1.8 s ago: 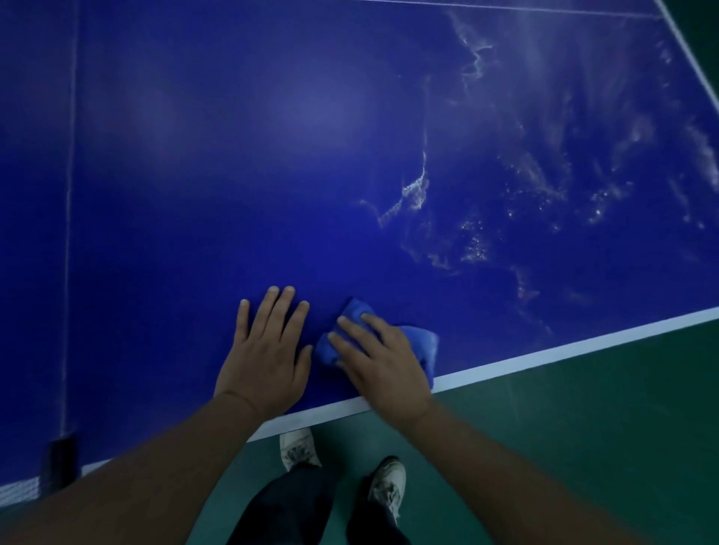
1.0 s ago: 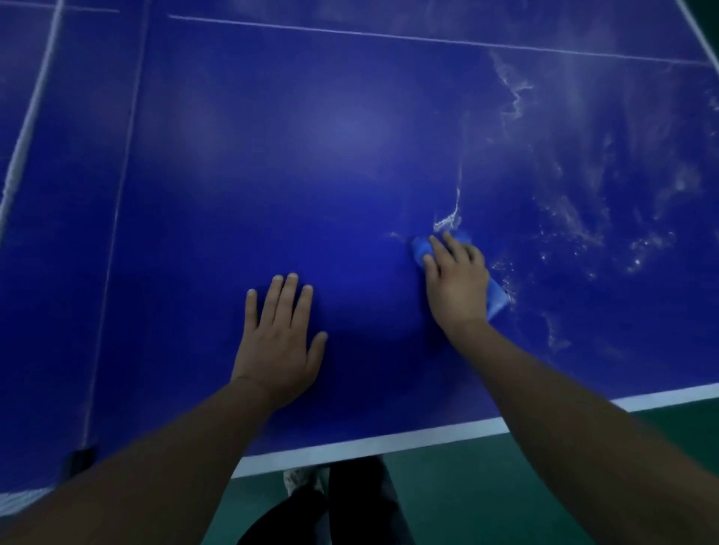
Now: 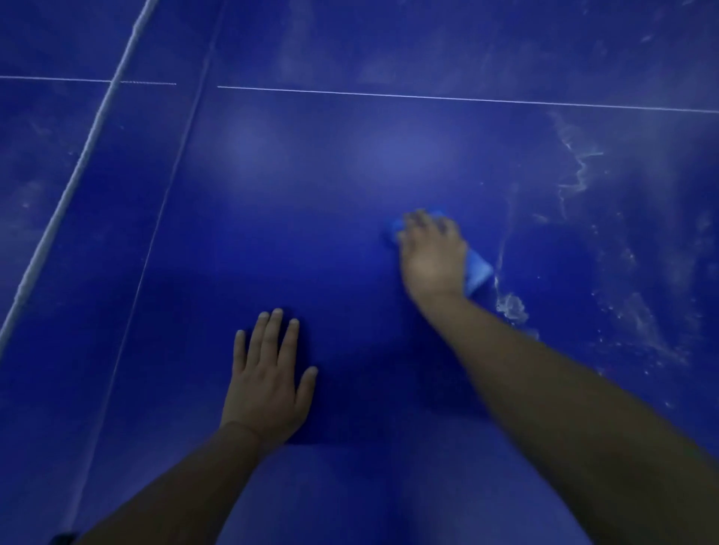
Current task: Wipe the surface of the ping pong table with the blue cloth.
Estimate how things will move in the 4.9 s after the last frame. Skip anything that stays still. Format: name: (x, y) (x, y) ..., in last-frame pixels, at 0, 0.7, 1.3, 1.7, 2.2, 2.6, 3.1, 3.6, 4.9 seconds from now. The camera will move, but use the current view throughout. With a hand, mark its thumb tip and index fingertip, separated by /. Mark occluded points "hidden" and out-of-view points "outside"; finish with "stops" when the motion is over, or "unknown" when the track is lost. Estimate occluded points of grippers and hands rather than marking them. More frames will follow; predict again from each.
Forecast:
blue cloth: (442, 254) (503, 269) (480, 201) (556, 171) (530, 138) (496, 164) (452, 282) (447, 388) (480, 530)
left hand: (312, 364)/(289, 322) (353, 307)/(344, 270) (376, 266)/(368, 231) (378, 263)/(368, 228) (376, 266)/(368, 229) (378, 263)/(370, 225) (337, 339)/(337, 301) (327, 385)/(323, 341) (377, 458)/(374, 403)
right hand: (405, 232)/(408, 222) (479, 236)/(491, 229) (448, 181)/(453, 175) (539, 140)/(543, 145) (505, 110)/(516, 114) (463, 150)/(468, 143) (415, 294)/(406, 274) (408, 399)/(398, 372) (445, 504)/(452, 474)

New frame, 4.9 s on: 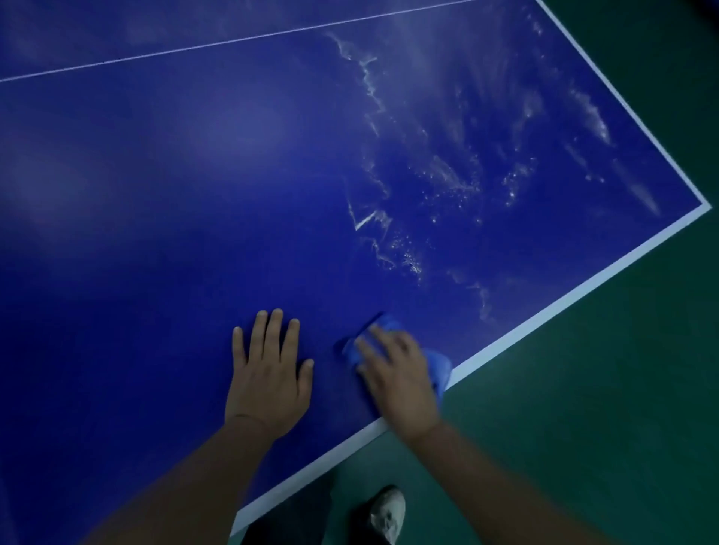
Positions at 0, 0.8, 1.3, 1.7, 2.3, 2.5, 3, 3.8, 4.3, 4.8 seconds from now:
blue cloth: (395, 358) (502, 272) (437, 233) (380, 228) (379, 188) (307, 213) (333, 239) (484, 178) (478, 155) (365, 289)
left hand: (305, 360)/(286, 326) (345, 350)/(313, 329) (326, 336)/(295, 316) (297, 292)/(273, 269) (249, 236)/(227, 215) (248, 237)/(226, 218) (249, 236)/(226, 216) (247, 239)/(225, 212) (248, 248)/(226, 223) (251, 251)/(227, 227)
right hand: (366, 357)/(364, 337) (475, 258)/(472, 247) (410, 221)/(406, 209) (353, 228)/(345, 216) (349, 170)/(354, 162) (273, 213)/(268, 199) (310, 244)/(304, 229) (485, 156)/(502, 164) (490, 147)/(492, 136) (341, 311)/(341, 295)

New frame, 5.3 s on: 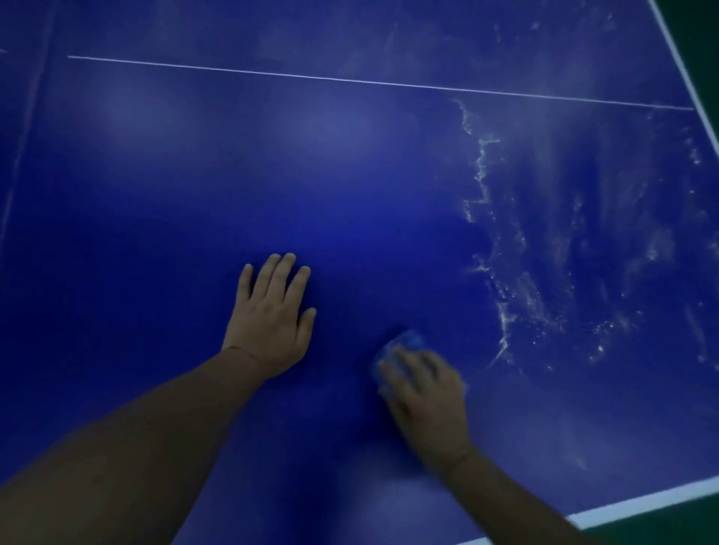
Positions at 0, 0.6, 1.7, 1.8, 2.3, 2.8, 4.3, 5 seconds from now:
blue cloth: (416, 374) (386, 285) (518, 336) (525, 342) (467, 369) (468, 315) (405, 152) (491, 119)
left hand: (311, 307)/(298, 270) (319, 306)/(311, 272) (396, 383)/(381, 345) (399, 385)/(381, 348) (396, 382)/(377, 346) (393, 303)/(372, 272) (394, 204)/(366, 164) (396, 198)/(371, 165)
right hand: (389, 380)/(390, 354) (360, 288)/(361, 268) (499, 333)/(503, 320) (502, 340)/(505, 327) (439, 380)/(443, 372) (441, 318)/(441, 304) (380, 138)/(382, 132) (474, 98)/(477, 100)

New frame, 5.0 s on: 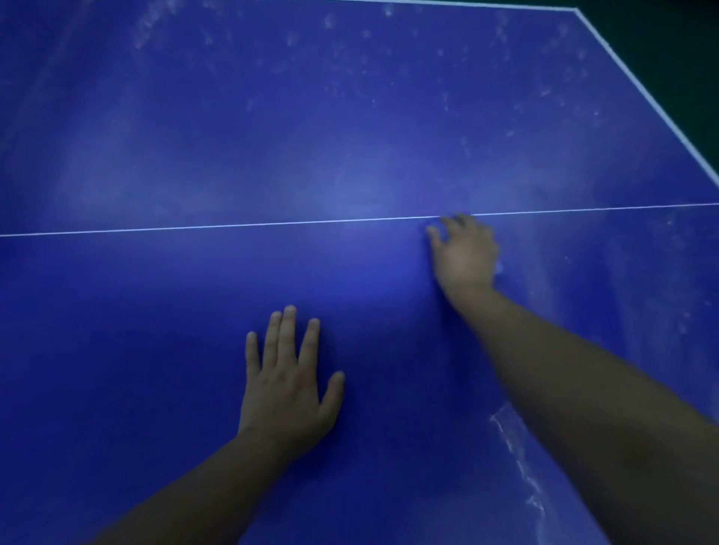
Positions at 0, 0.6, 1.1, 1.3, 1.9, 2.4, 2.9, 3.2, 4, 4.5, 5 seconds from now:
blue cloth: (464, 249) (488, 252) (393, 335) (419, 357) (413, 329) (368, 305) (421, 289) (409, 527) (376, 392) outside outside
left hand: (338, 374)/(311, 325) (377, 356)/(349, 312) (349, 357)/(314, 308) (335, 439)/(305, 385) (308, 506)/(271, 452) (307, 507)/(271, 453) (306, 506)/(271, 451) (307, 511)/(271, 450) outside/(226, 481) outside outside
right hand: (438, 229)/(445, 227) (465, 231)/(471, 227) (373, 358)/(362, 351) (414, 373)/(394, 363) (387, 343)/(379, 326) (342, 311)/(342, 296) (399, 293)/(399, 277) outside (352, 396)/(348, 372) outside outside

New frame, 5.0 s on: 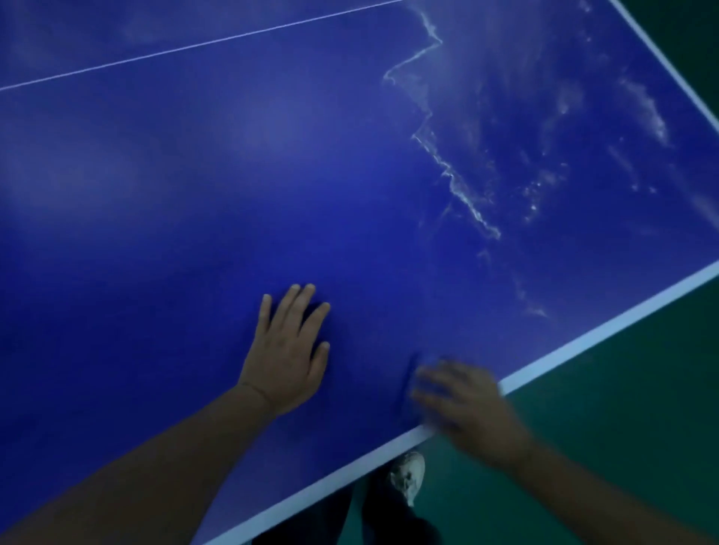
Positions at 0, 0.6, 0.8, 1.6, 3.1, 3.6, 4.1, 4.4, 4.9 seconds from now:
blue cloth: (442, 391) (514, 314) (474, 325) (432, 285) (430, 172) (423, 238) (375, 227) (364, 171) (374, 127)
left hand: (324, 339)/(321, 307) (367, 345)/(358, 312) (368, 343)/(357, 312) (367, 341)/(358, 311) (372, 271)/(343, 255) (359, 268)/(343, 255) (326, 229)/(307, 218) (317, 200)/(297, 190) (325, 189)/(300, 173)
right hand: (420, 405)/(412, 387) (490, 296)/(493, 283) (451, 312)/(456, 295) (409, 284)/(406, 269) (406, 168)/(407, 156) (408, 281)/(401, 261) (371, 274)/(351, 238) (352, 200)/(333, 153) (361, 130)/(342, 117)

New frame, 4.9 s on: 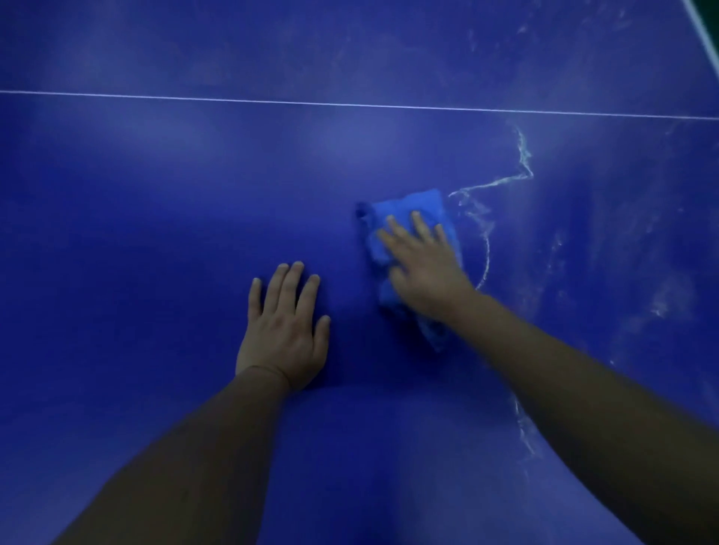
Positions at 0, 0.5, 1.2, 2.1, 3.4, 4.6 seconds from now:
blue cloth: (411, 258) (447, 221) (411, 298) (433, 458) (402, 498) outside
left hand: (323, 317)/(308, 280) (323, 316)/(309, 281) (322, 319)/(308, 280) (343, 453)/(350, 397) (225, 509)/(230, 443) (436, 506)/(433, 446)
right hand: (391, 264)/(381, 229) (425, 207)/(427, 194) (382, 294)/(385, 273) (401, 431)/(417, 397) (355, 492)/(369, 448) outside/(452, 514)

